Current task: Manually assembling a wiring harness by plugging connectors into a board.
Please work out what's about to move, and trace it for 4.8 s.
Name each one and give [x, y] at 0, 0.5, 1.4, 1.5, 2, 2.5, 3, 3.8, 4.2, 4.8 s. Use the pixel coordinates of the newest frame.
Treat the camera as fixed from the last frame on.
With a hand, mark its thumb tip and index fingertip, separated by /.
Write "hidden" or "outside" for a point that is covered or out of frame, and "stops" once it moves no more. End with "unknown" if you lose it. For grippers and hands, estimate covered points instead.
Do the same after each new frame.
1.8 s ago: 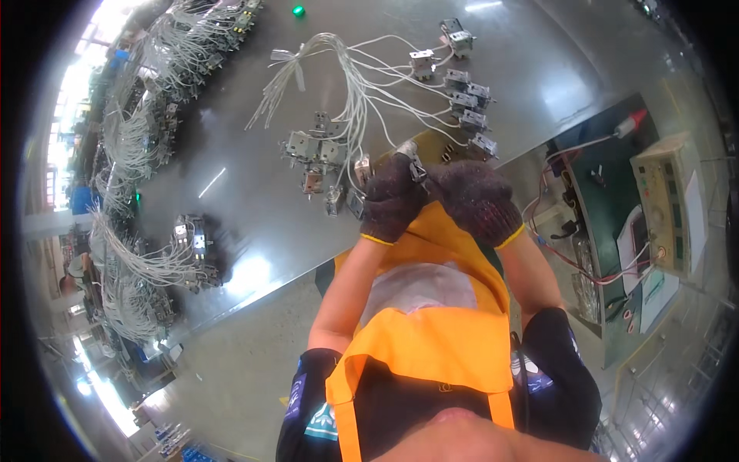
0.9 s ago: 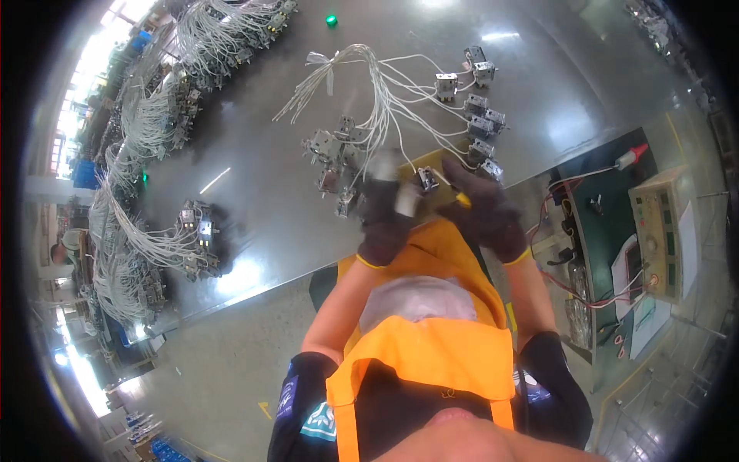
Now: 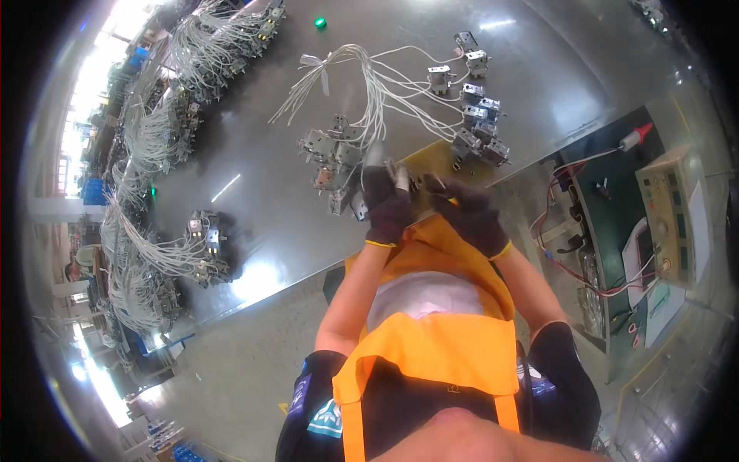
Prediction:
tied bundle of white wires with metal connectors: [396, 121] [401, 127] [402, 129] [405, 127] [399, 127] [403, 126] [405, 107] [408, 109] [404, 108] [400, 108]
small yellow-handled screwdriver: [448, 195] [487, 154] hidden hidden hidden [448, 177] [467, 133] [456, 174] [448, 200] [471, 169]
left hand: [406, 175]/[387, 152] [411, 187]/[398, 163] [431, 182]/[422, 159] [436, 182]/[429, 159] [436, 181]/[424, 154] [388, 204]/[372, 183] [415, 193]/[401, 163] [440, 181]/[428, 149] [396, 206]/[388, 173] [384, 194]/[386, 165]
right hand: [442, 189]/[441, 170] [479, 167]/[474, 158] [437, 184]/[441, 181] [441, 190]/[446, 186] [442, 182]/[447, 180] [429, 184]/[426, 169] [455, 137]/[451, 127] [439, 188]/[442, 183] [430, 205]/[425, 192] [449, 171]/[445, 149]

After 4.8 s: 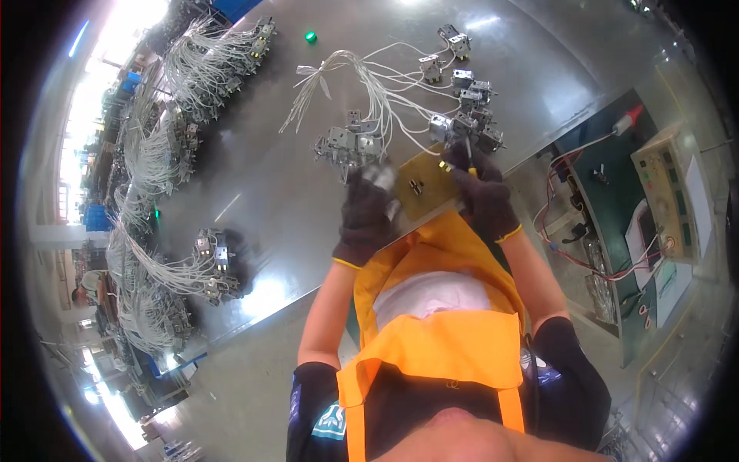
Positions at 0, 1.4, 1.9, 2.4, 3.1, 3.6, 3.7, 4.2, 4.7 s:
small yellow-handled screwdriver: [471, 167] hidden hidden [440, 168] [436, 132] [440, 161] [443, 168] hidden hidden
left hand: [389, 199]/[389, 170] [439, 188]/[421, 159] [442, 183]/[428, 157] [381, 183]/[379, 163] [394, 174]/[384, 146] [427, 183]/[407, 160] [431, 180]/[409, 157] [449, 183]/[436, 159] [445, 181]/[431, 160]
right hand: [451, 171]/[445, 151] [441, 191]/[437, 177] [445, 186]/[450, 183] [419, 170]/[419, 150] [421, 143]/[414, 132] [444, 168]/[431, 151] [448, 180]/[436, 160] [449, 189]/[450, 183] [443, 188]/[446, 183]

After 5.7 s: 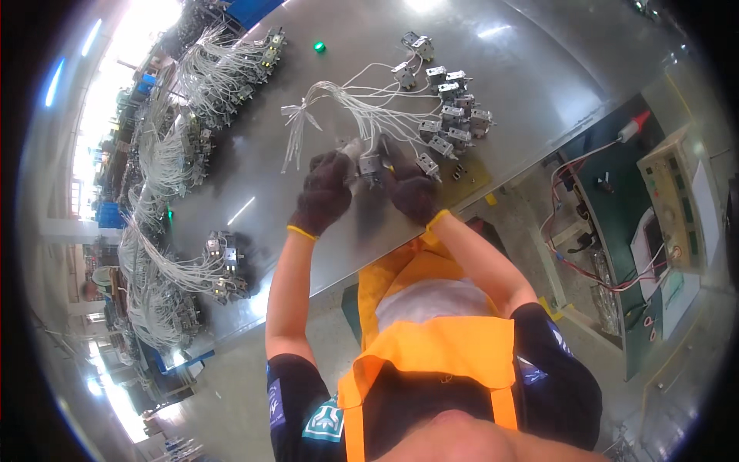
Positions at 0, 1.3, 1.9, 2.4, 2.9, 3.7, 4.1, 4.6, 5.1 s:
tied bundle of white wires with metal connectors: [390, 119] [389, 133] [390, 133] [389, 129] [390, 127] [393, 130] [393, 134] [392, 129] [386, 126]
small yellow-handled screwdriver: [389, 165] hidden hidden [441, 216] [420, 186] hidden hidden hidden [420, 185]
left hand: [357, 177]/[357, 143] [423, 200]/[405, 170] [444, 194]/[425, 165] [392, 211]/[392, 169] [392, 191]/[384, 161] [428, 197]/[408, 169] [437, 195]/[416, 165] [443, 192]/[423, 166] [365, 176]/[353, 162]
right hand: [386, 163]/[391, 137] [436, 166]/[427, 145] [445, 204]/[447, 201] [425, 225]/[416, 199] [404, 188]/[412, 156] [446, 179]/[439, 159] [437, 201]/[436, 190] [440, 198]/[445, 196] [411, 181]/[406, 165]

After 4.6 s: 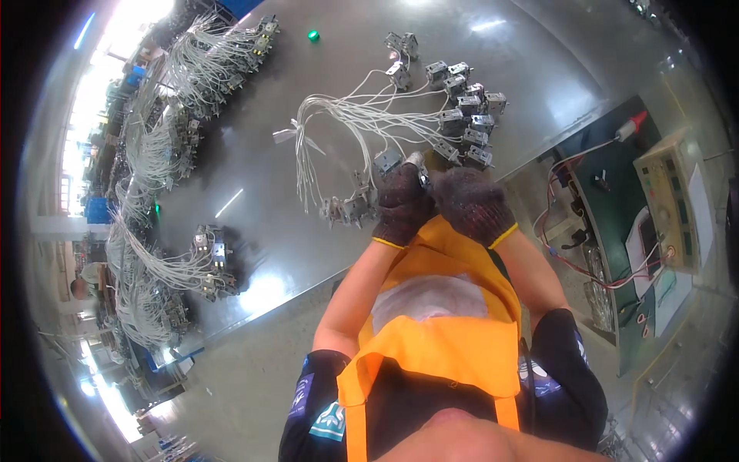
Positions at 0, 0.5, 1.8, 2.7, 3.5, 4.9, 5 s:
tied bundle of white wires with metal connectors: [389, 121] [384, 118] [396, 128] [392, 129] [412, 128] [418, 117] [421, 116]
small yellow-handled screwdriver: hidden [417, 179] [439, 178] [457, 189] [414, 186] hidden hidden
left hand: [440, 186]/[420, 160] [361, 170]/[348, 154] [423, 189]/[400, 162] [420, 203]/[397, 173] [402, 190]/[395, 166] [431, 184]/[416, 157] [420, 187]/[413, 162]
right hand: [438, 194]/[442, 191] [408, 176]/[403, 159] [441, 186]/[433, 170] [435, 197]/[430, 180] [405, 192]/[402, 161] [433, 191]/[431, 181] [429, 189]/[431, 176]

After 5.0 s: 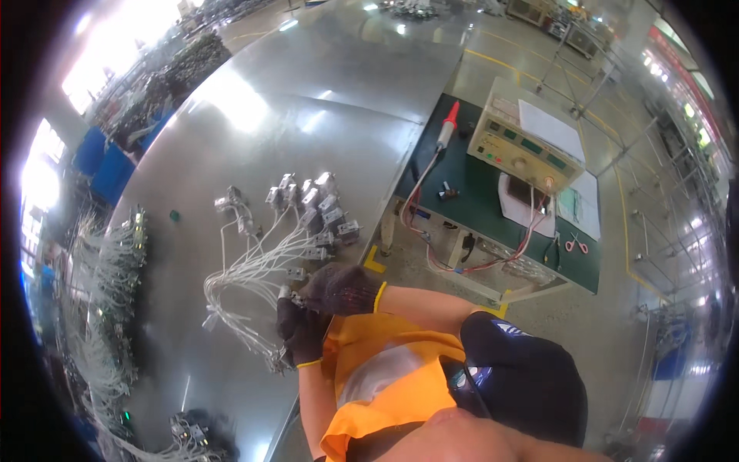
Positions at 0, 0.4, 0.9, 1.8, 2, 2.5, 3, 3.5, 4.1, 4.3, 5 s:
tied bundle of white wires with metal connectors: [273, 254] [269, 259] [266, 266] [266, 269] [265, 269] [257, 269] [256, 265] [257, 259] stops
small yellow-handled screwdriver: hidden hidden hidden hidden hidden [307, 323] [300, 312] [311, 283] [307, 286] [314, 295] [326, 319]
left hand: [311, 306]/[292, 291] [317, 294]/[292, 285] [314, 304]/[298, 288] [320, 294]/[298, 287] [321, 300]/[295, 292] [305, 342]/[288, 333] [307, 322]/[270, 306] [306, 331]/[282, 316] [307, 311]/[284, 306] [313, 301]/[282, 297] [316, 301]/[297, 290]
right hand: [308, 306]/[304, 296] [331, 295]/[322, 292] [321, 299]/[314, 292] [322, 302]/[324, 298] [322, 303]/[320, 298] [306, 331]/[280, 308] [297, 326]/[280, 300] [309, 292]/[291, 281] [319, 296]/[307, 290] [322, 302]/[310, 293] [327, 302]/[330, 299]

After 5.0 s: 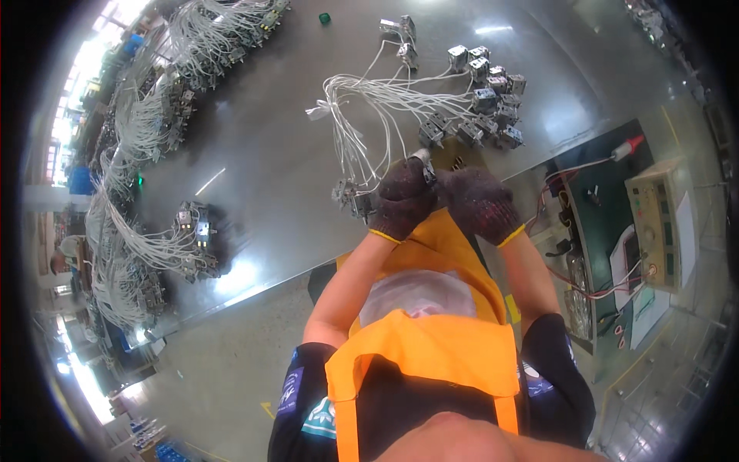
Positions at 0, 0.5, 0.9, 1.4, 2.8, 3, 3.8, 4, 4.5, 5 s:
small yellow-handled screwdriver: [436, 208] [428, 226] [434, 194] [440, 157] [446, 186] [442, 183] [448, 202] [412, 199] [429, 163] [437, 181]
left hand: [433, 183]/[426, 159] [397, 222]/[401, 187] [407, 191]/[406, 158] [396, 183]/[388, 159] [413, 181]/[394, 158] [427, 181]/[404, 155] [388, 193]/[379, 167] [377, 186]/[364, 165] [406, 180]/[396, 153] [430, 177]/[414, 154]
right hand: [446, 193]/[448, 192] [421, 226]/[411, 200] [419, 188]/[412, 171] [427, 165]/[421, 153] [449, 202]/[446, 183] [446, 196]/[444, 178] [429, 210]/[422, 186] [404, 207]/[395, 179] [425, 172]/[418, 154] [443, 192]/[434, 175]

